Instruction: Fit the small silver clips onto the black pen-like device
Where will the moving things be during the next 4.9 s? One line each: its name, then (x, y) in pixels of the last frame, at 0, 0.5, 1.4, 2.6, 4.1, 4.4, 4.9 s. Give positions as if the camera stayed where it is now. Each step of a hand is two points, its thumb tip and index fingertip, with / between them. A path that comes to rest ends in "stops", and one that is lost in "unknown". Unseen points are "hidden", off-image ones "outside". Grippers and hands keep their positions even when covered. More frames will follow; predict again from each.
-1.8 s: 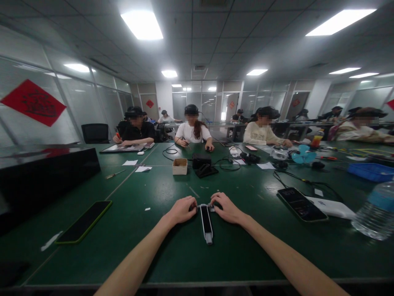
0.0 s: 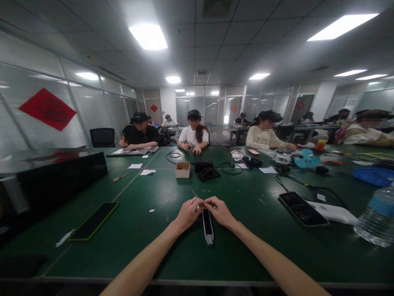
bunch of small silver clips: (206, 205) (205, 206) (211, 207) (212, 211) stops
right hand: (206, 204)/(203, 206) (207, 206)/(202, 204) (207, 206)/(206, 207) (212, 209)/(212, 209) stops

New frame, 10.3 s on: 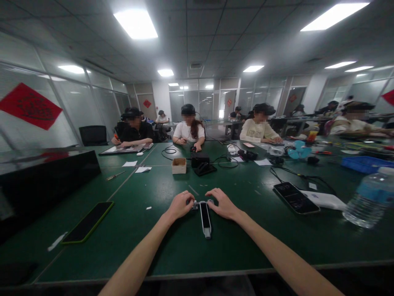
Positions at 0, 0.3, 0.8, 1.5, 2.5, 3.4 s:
black and white pen-like device: (206, 219) (205, 219) (247, 184) (255, 180) stops
bunch of small silver clips: (211, 203) (209, 203) (239, 178) (247, 176) stops
right hand: (208, 204)/(206, 199) (199, 226)/(197, 223) (247, 187)/(241, 186) (253, 178)/(248, 173) (252, 179)/(247, 174) (252, 176)/(250, 170)

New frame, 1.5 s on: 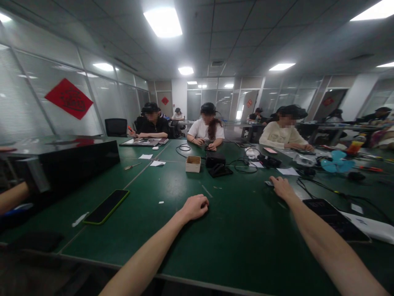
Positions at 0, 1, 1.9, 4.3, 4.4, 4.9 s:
right hand: (276, 187)/(270, 180) (274, 188)/(269, 182) (275, 185)/(273, 177) (276, 186)/(282, 187) stops

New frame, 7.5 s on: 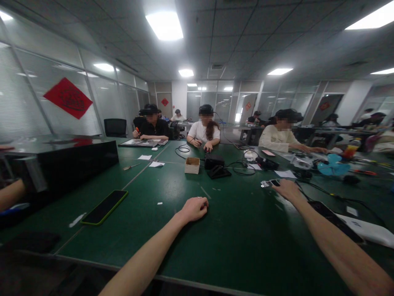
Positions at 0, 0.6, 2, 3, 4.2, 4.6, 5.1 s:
black and white pen-like device: (278, 188) (279, 189) (281, 192) (269, 193) (216, 221) stops
right hand: (273, 185)/(280, 186) (274, 188)/(278, 185) (279, 181)/(281, 192) (260, 185)/(266, 190) (222, 207)/(221, 207) (222, 207)/(221, 206) (233, 193)/(234, 190)

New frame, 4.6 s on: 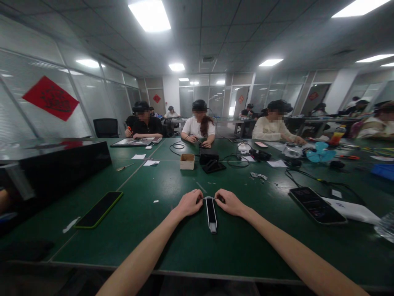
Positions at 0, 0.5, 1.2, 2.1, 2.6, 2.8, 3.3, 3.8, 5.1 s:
bunch of small silver clips: (259, 177) (259, 177) (253, 175) (233, 195) (236, 195) stops
right hand: (217, 200)/(216, 200) (227, 187)/(227, 183) (249, 174)/(255, 171) (239, 190)/(236, 181) (250, 187)/(250, 182) (246, 196)/(240, 194) (249, 192)/(244, 190) (249, 197)/(247, 198) (217, 201)/(218, 201)

